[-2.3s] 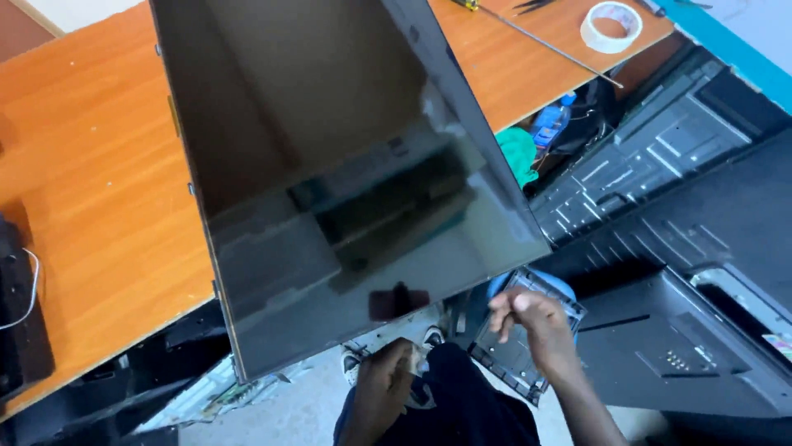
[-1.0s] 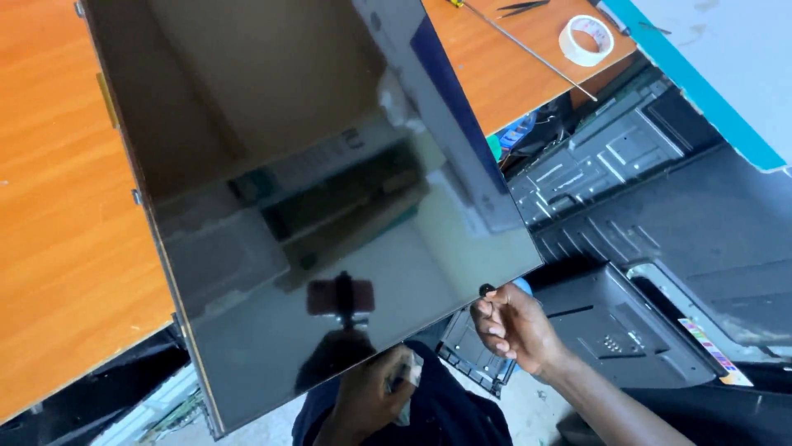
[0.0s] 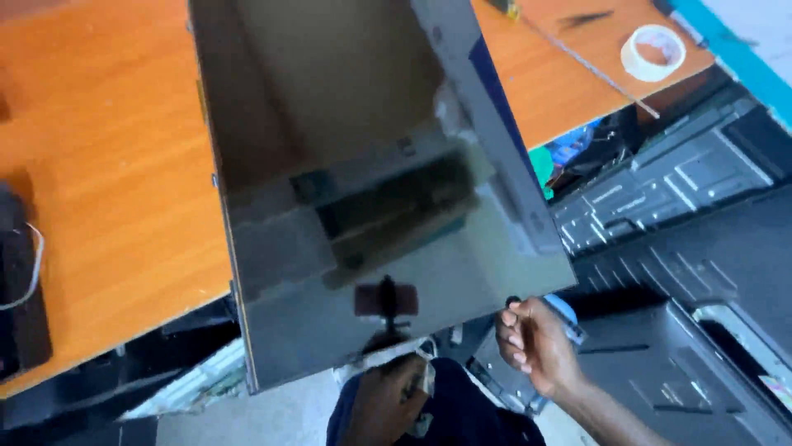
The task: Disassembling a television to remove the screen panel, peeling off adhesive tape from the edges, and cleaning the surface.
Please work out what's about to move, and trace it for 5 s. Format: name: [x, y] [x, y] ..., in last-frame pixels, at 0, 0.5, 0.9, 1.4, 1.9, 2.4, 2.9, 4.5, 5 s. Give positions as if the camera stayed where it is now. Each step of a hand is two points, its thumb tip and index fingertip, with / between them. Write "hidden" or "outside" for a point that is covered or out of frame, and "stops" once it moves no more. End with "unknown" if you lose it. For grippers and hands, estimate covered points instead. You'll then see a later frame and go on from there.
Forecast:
black TV screen panel: [365, 155] [365, 155] [365, 155] [365, 155] [365, 155] [365, 155] [365, 155] [327, 158] [341, 131]
crumpled cleaning rag: [424, 384] [435, 383] [440, 397] [444, 391] [450, 391] [460, 396] [455, 373] hidden [257, 384]
left hand: [420, 385]/[418, 377] [428, 391]/[429, 387] [437, 396]/[441, 390] [445, 386]/[442, 388] [446, 391]/[447, 388] [458, 393]/[460, 393] [434, 335]/[461, 357] unknown
right hand: [513, 305]/[510, 323] [523, 318]/[519, 306] [527, 307]/[523, 308] [528, 303]/[523, 304] [523, 306]/[519, 302] [529, 315]/[524, 322] [495, 371]/[482, 378] [409, 348]/[400, 327] unknown

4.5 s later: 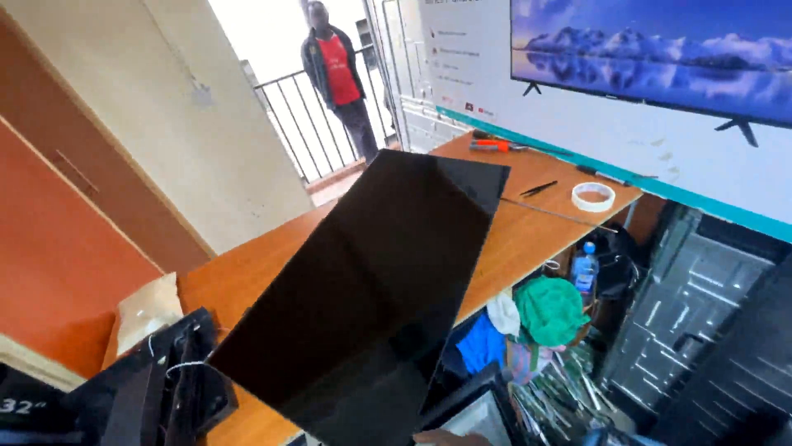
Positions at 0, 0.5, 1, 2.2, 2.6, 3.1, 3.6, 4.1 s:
black TV screen panel: [377, 291] [376, 283] [374, 261] [403, 246] [405, 246] [407, 253] [405, 257] [410, 259]
crumpled cleaning rag: hidden outside outside [339, 414] outside outside outside hidden

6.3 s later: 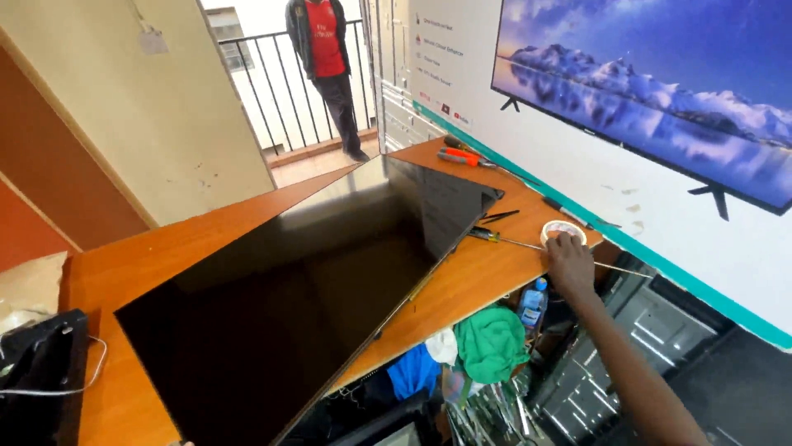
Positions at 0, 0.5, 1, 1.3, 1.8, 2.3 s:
black TV screen panel: hidden hidden [323, 285] [323, 283] [315, 291] [302, 296]
crumpled cleaning rag: hidden hidden [129, 440] outside outside outside
long screwdriver with black and yellow handle: [532, 247] [557, 243] [493, 217] stops
right hand: [551, 250]/[552, 248] [569, 256]/[570, 256] [521, 230]/[527, 237] [535, 233]/[530, 224] [533, 269]/[521, 262] [545, 289]/[551, 302]

